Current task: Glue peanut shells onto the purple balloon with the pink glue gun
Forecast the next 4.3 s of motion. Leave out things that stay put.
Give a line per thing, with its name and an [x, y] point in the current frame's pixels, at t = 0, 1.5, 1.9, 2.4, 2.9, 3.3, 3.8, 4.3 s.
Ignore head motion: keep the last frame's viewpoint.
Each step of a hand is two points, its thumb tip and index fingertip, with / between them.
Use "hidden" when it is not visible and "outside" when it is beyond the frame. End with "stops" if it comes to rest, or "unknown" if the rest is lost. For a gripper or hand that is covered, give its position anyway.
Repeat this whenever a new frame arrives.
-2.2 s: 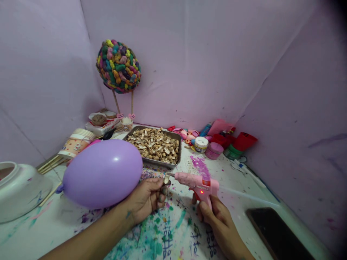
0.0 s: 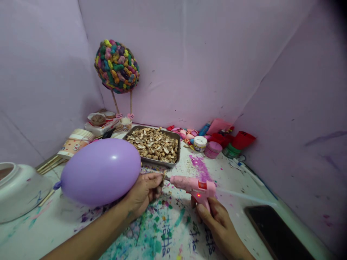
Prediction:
pink glue gun: [196, 187] [198, 185] [197, 187] [197, 186] [197, 186] [198, 185] [199, 185] [201, 181]
left hand: [165, 179]/[163, 182] [163, 178]/[160, 177] [163, 177]/[160, 176] [163, 177]/[160, 175] [163, 176]/[159, 174] [163, 176]/[160, 175] [163, 176]/[160, 176] [164, 179]/[160, 178]
right hand: [197, 204]/[194, 207] [201, 203]/[193, 204] [199, 203]/[193, 205] [198, 203]/[193, 204] [199, 203]/[196, 207] [199, 202]/[196, 207] [199, 202]/[197, 206] [202, 196]/[199, 201]

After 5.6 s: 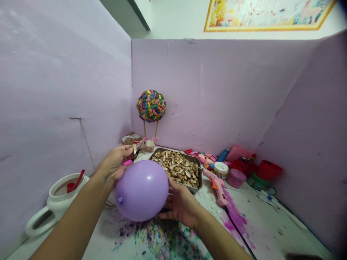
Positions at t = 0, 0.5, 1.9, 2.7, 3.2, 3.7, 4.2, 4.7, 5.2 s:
purple balloon: [142, 191] [181, 209] [184, 238] [186, 240] [186, 240] [184, 238] [183, 240] [183, 239] [182, 235]
peanut shell: [134, 149] [154, 160] [176, 195] [189, 215] [189, 218] [190, 220] [189, 219] [189, 216] [192, 215]
left hand: [134, 150]/[134, 148] [154, 161]/[152, 162] [177, 197]/[178, 201] [184, 216]/[191, 225] [184, 219]/[190, 225] [183, 215]/[194, 223] [185, 216]/[185, 224] [184, 214]/[182, 221] [186, 213]/[200, 217]
right hand: [171, 175]/[161, 190] [212, 189]/[203, 179] [210, 248]/[200, 192] outside/[195, 198] outside/[194, 198] outside/[194, 198] outside/[191, 201] outside/[192, 199] [194, 259]/[195, 198]

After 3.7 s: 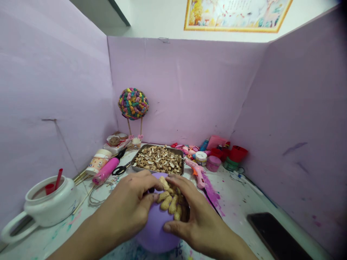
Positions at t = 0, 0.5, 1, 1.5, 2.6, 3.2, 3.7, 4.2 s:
purple balloon: [159, 213] [159, 215] [159, 214] [159, 212] [162, 214] [162, 213] [131, 194] [123, 179]
peanut shell: [162, 196] [162, 196] [163, 195] [164, 193] [167, 197] [167, 198] [144, 177] [143, 160]
left hand: [156, 194]/[165, 198] [159, 194]/[159, 201] [159, 193]/[157, 200] [159, 192]/[170, 193] [160, 197]/[176, 206] [159, 198]/[174, 202] unknown
right hand: [165, 231]/[167, 180] [165, 236]/[164, 183] [165, 232]/[166, 181] [165, 225]/[167, 179] [168, 218]/[167, 181] [168, 215]/[168, 181] [144, 193]/[150, 165] [142, 167]/[143, 156]

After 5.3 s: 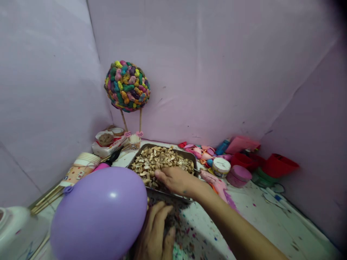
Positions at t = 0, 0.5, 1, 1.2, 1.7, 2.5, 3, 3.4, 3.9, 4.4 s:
peanut shell: hidden hidden hidden hidden hidden [176, 178] [183, 227] [188, 236] [194, 236] [213, 221]
left hand: [168, 227]/[170, 208] [166, 225]/[168, 207] [166, 227]/[168, 207] [167, 228]/[170, 207] [167, 230]/[171, 208] [166, 227]/[169, 206] [180, 219]/[182, 232] [191, 235]/[191, 250] [185, 234]/[194, 252] [101, 167]/[107, 168]
right hand: [156, 172]/[161, 183] [172, 155]/[166, 154] [182, 174]/[172, 174] [188, 186]/[182, 190] [178, 180]/[178, 182] [177, 178]/[176, 184] [187, 225]/[193, 235] [192, 237]/[197, 241] [197, 247]/[192, 233] [218, 227]/[207, 199]

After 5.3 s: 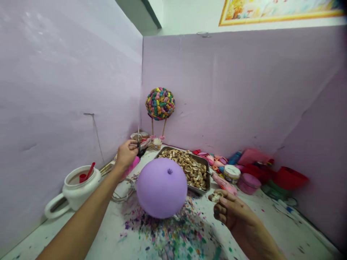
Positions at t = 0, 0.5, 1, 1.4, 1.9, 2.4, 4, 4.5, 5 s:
peanut shell: [216, 196] [233, 223] [245, 231] [244, 231] [243, 235] [247, 237] [244, 236] [242, 233] [237, 236]
black-handled scissors: [139, 145] [215, 229] [203, 216] [208, 232] [211, 240] [215, 241] [132, 144] [134, 153] [138, 168]
left hand: [140, 148]/[140, 143] [236, 250]/[226, 233] [221, 237]/[235, 236] [223, 259]/[227, 235] [211, 258]/[222, 236] outside/[221, 232] [144, 153]/[138, 157] unknown
right hand: [219, 198]/[217, 192] [238, 224]/[234, 217] [252, 235]/[245, 227] [252, 238]/[244, 227] [249, 239]/[249, 231] [248, 237]/[252, 238] [248, 234]/[251, 235] [245, 233]/[249, 233] [239, 234]/[238, 232]

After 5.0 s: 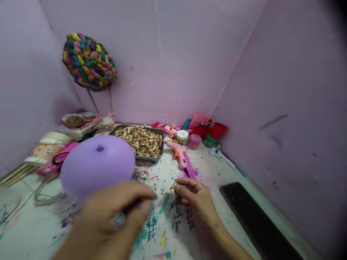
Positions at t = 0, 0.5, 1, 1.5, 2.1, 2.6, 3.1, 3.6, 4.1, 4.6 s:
pink glue gun: [178, 152] [178, 152] [178, 152] [177, 150] [175, 165] [179, 167] [181, 167] [179, 169] [177, 169] [194, 177]
peanut shell: [174, 186] [167, 191] [161, 190] [163, 190] [161, 190] [165, 194] [166, 192] [166, 191] [165, 192] [157, 180]
left hand: [154, 199]/[152, 206] [169, 196]/[167, 195] [165, 193]/[163, 196] [166, 194]/[162, 197] [163, 194]/[163, 193] [166, 195]/[164, 199] [167, 194]/[166, 197] [167, 193]/[168, 197] [166, 194]/[166, 197] [157, 184]/[154, 186]
right hand: [174, 185]/[176, 182] [164, 192]/[167, 188] [162, 186]/[161, 189] [178, 156]/[182, 159] [165, 183]/[165, 175] [165, 188]/[169, 183] [166, 186]/[172, 183] [167, 185]/[172, 183] [168, 187]/[172, 182] [190, 193]/[190, 190]

